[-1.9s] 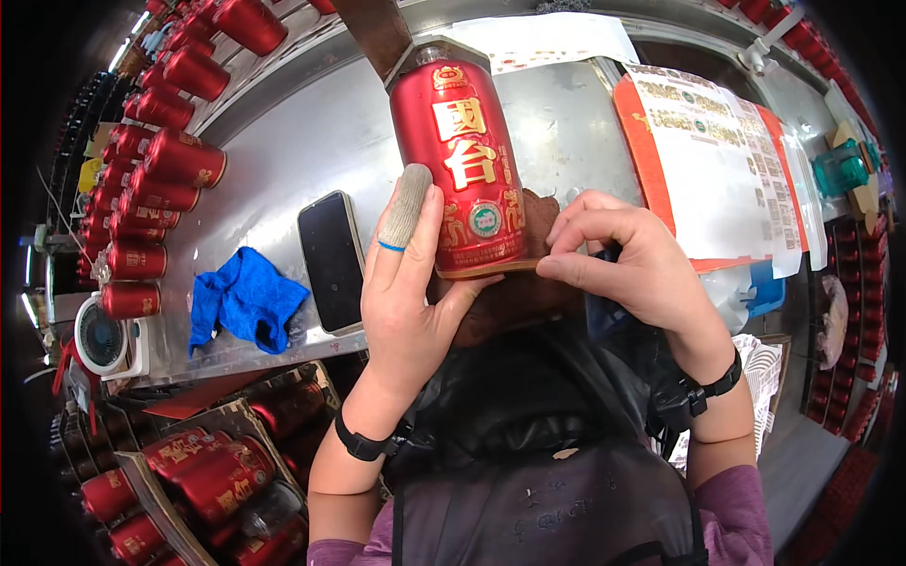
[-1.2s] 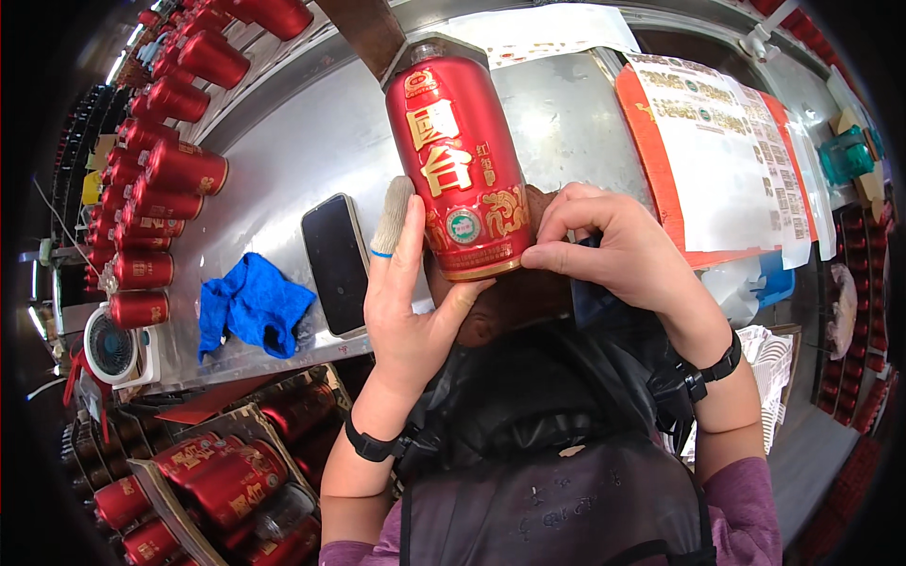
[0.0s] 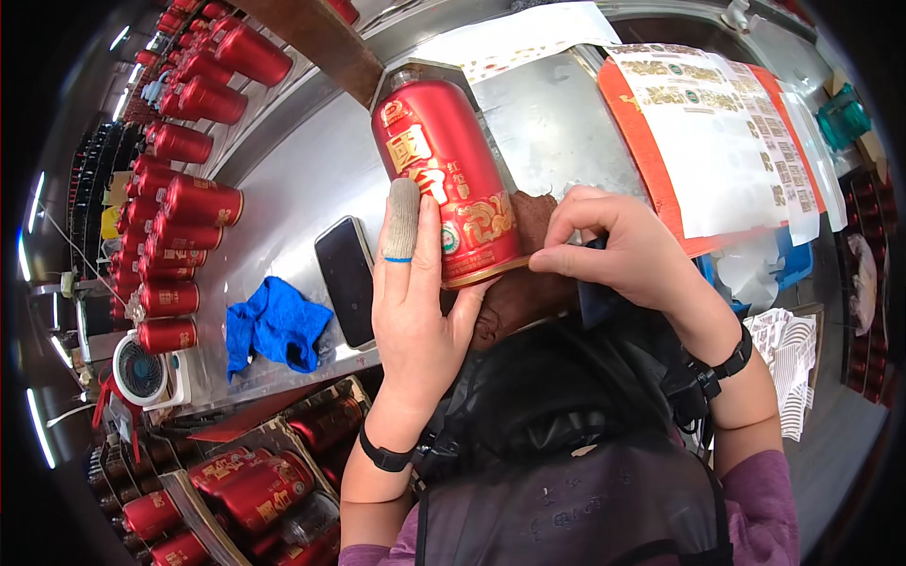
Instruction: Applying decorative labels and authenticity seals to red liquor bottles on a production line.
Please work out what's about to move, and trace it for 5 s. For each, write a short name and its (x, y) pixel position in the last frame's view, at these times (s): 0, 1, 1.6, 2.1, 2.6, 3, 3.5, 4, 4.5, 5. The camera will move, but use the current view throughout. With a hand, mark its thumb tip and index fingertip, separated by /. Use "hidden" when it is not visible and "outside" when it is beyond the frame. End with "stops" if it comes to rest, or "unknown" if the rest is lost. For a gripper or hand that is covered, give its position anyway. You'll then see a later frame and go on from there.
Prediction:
dark blue squeegee card: (597, 301) (584, 298) (575, 297) (587, 304) (594, 301) (585, 297) (579, 295) (582, 303) (596, 302) (586, 300)
left hand: (480, 279)/(430, 198) (462, 293)/(416, 237) (475, 327)/(485, 295) (496, 279)/(455, 204) (492, 289)/(415, 216) (481, 312)/(444, 266) (486, 323)/(503, 300) (492, 282)/(475, 214) (480, 281)/(411, 213) (476, 310)/(447, 266)
right hand: (538, 266)/(555, 260) (522, 262)/(540, 257) (518, 265)/(535, 259) (527, 268)/(542, 259) (534, 265)/(548, 257) (526, 262)/(541, 256) (522, 265)/(537, 255) (526, 266)/(538, 257) (535, 260)/(549, 256) (523, 262)/(539, 260)

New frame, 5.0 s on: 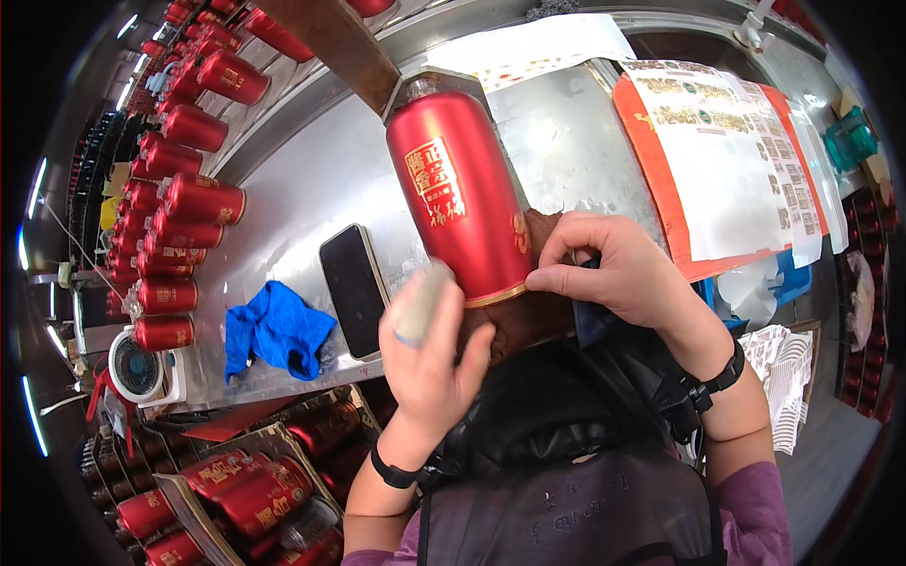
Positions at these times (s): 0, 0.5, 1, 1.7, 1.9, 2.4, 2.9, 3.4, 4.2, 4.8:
left hand: (483, 328)/(456, 284) (503, 305)/(483, 246) (487, 301)/(436, 235) (485, 304)/(414, 226) (482, 290)/(414, 217) (479, 285)/(413, 218) (498, 295)/(415, 218) (495, 297)/(415, 220) (499, 296)/(419, 221) (495, 344)/(484, 310)
right hand: (533, 283)/(548, 279) (532, 288)/(543, 284) (534, 288)/(544, 283) (535, 278)/(534, 228) (533, 285)/(524, 218) (532, 283)/(525, 217) (531, 283)/(527, 220) (532, 285)/(522, 217) (534, 282)/(526, 220) (548, 277)/(538, 213)

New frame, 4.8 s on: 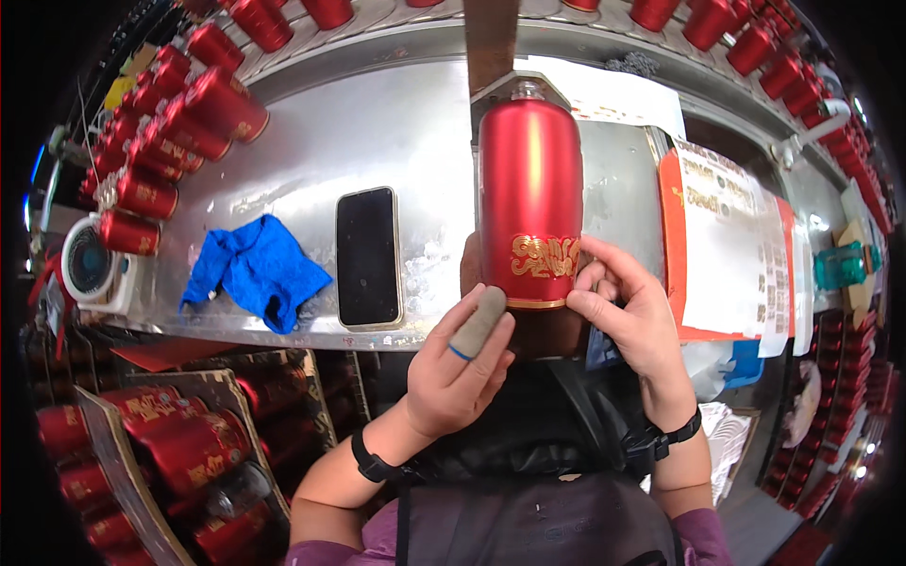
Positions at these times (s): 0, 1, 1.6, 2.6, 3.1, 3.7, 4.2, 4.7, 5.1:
dark blue squeegee card: (602, 347) (613, 344) (616, 245) (589, 244) (579, 245) (614, 231) (608, 233) (609, 237) (612, 221)
left hand: (503, 348)/(509, 312) (526, 359)/(546, 326) (521, 355)/(531, 326) (516, 344)/(524, 326) (512, 343)/(524, 324) (512, 340)/(526, 320) (511, 341)/(526, 320) (512, 342)/(528, 321) (516, 338)/(533, 322)
right hand: (570, 300)/(574, 241) (580, 299)/(584, 241) (560, 206)/(540, 189) (527, 191)/(542, 167) (527, 185)/(544, 146) (552, 192)/(539, 158) (556, 196)/(529, 167) (555, 196)/(532, 166) (562, 182)/(539, 154)

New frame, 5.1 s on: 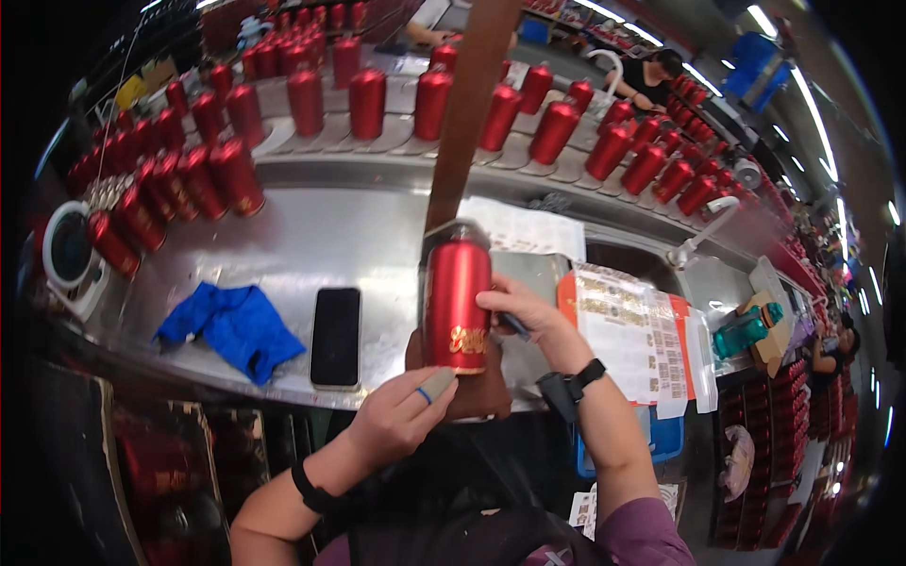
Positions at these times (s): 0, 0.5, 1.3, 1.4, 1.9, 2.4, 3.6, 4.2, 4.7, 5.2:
red bottle with gold decorations: (459, 303) (454, 305) (456, 303) (444, 304) (445, 306) (441, 294) hidden hidden hidden hidden
plain red bottle: hidden hidden hidden hidden hidden hidden hidden hidden (635, 164) (593, 149)
dark blue squeegee card: (511, 324) (513, 339) (509, 334) (483, 358) (491, 354) (484, 334) hidden hidden (651, 298) (595, 177)
left hand: (440, 402)/(453, 387) (435, 407)/(450, 390) (428, 400)/(447, 389) (422, 397)/(440, 386) (424, 399)/(443, 386) (468, 395)/(488, 372) unknown
right hand: (475, 296)/(462, 277) (456, 306)/(469, 280) (471, 302)/(454, 290) (441, 311)/(464, 291) (442, 309)/(453, 299) (434, 293)/(433, 290) (630, 294)/(617, 253) (625, 307)/(610, 287) (638, 241)/(621, 234) (587, 151)/(623, 146)

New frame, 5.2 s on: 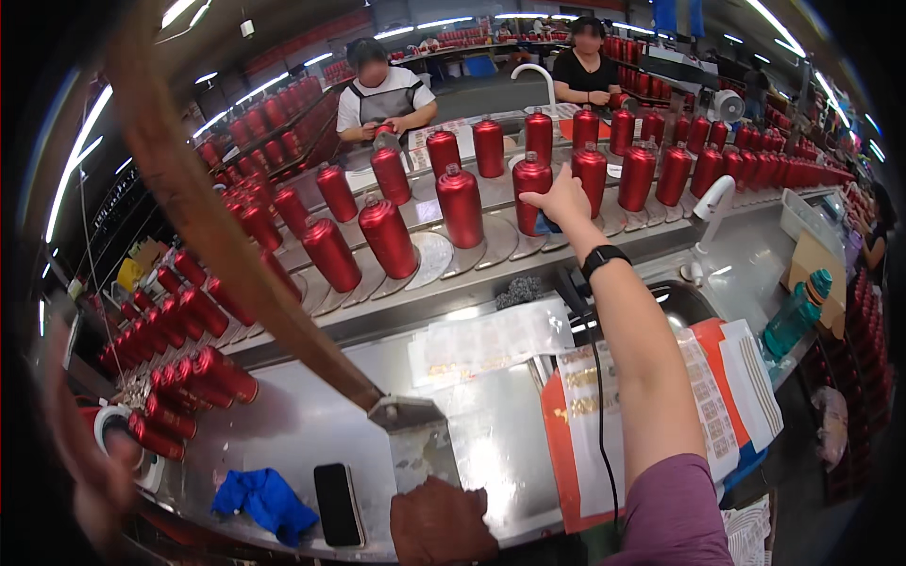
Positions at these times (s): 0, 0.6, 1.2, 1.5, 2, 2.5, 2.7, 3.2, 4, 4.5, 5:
plain red bottle: (532, 195) (557, 207) (415, 494) (363, 495) (377, 470) (383, 470) (384, 470) (387, 470) (375, 468) (351, 470) (341, 479)
dark blue squeegee card: (552, 224) (593, 220) (520, 481) (455, 486) (525, 459) (738, 455) (727, 437) (697, 394) (650, 337) (567, 408) (533, 432)
gold character decal: hidden hidden hidden hidden hidden (719, 447) (713, 466) (734, 460) hidden hidden hidden
left hand: (172, 441)/(121, 375) (328, 560)/(286, 502) (465, 550)/(388, 459) (412, 542)/(364, 479) (402, 529)/(363, 475) (407, 531)/(339, 459) unknown
right hand: (527, 201)/(570, 168) (564, 178)/(572, 174) (464, 449)/(453, 405) (391, 462)/(398, 435) (478, 419)/(480, 407) (723, 418)/(727, 428) (724, 444)/(733, 455) (733, 455)/(731, 455) (633, 327)/(640, 317) (529, 379)/(519, 374) (405, 493)/(406, 484)

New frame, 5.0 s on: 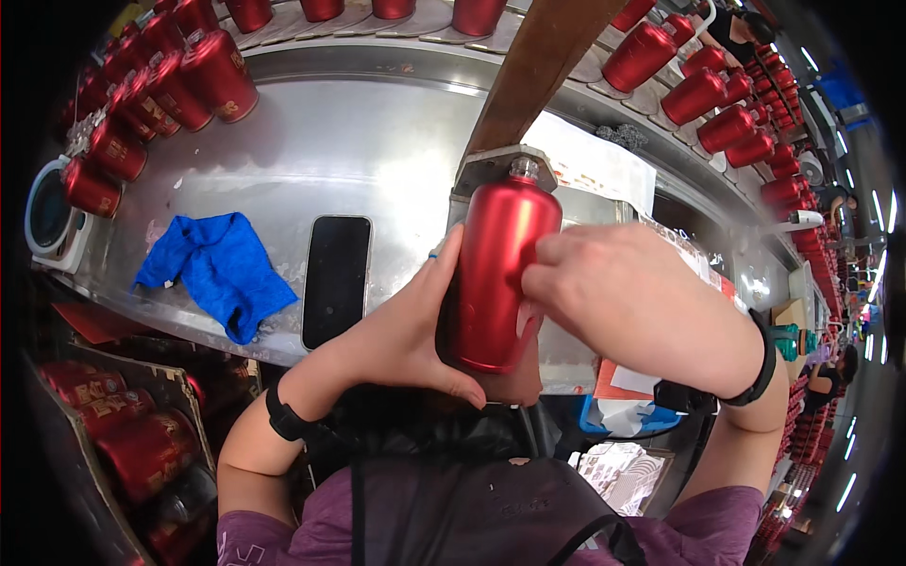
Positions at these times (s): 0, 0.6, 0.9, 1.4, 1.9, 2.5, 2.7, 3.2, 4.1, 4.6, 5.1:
plain red bottle: (501, 272) (540, 296) (522, 283) (492, 268) (457, 262) (494, 270) (493, 271) (495, 271) (488, 269) stops
dark blue squeegee card: (662, 291) (619, 297) (595, 300) (670, 226) (653, 217) (590, 309) (587, 305) (581, 279) (558, 332) stops
gold character decal: hidden hidden (547, 268) hidden hidden (513, 271) (513, 254) (515, 245) (494, 257) stops
left hand: (487, 373)/(459, 220) (546, 279)/(519, 198) (530, 273)/(502, 197) (479, 313)/(462, 225) (437, 294)/(428, 217) (494, 270)/(454, 195) (520, 272)/(471, 189) (522, 263)/(490, 188) (507, 253)/(484, 191) stops
right hand: (558, 313)/(561, 300) (580, 261)/(579, 242) (564, 262)/(570, 250) (659, 204)/(664, 202) (647, 183)/(643, 176) (531, 251)/(531, 223) (533, 248)/(536, 222) (534, 221)/(548, 192) (513, 278)/(527, 199) stops

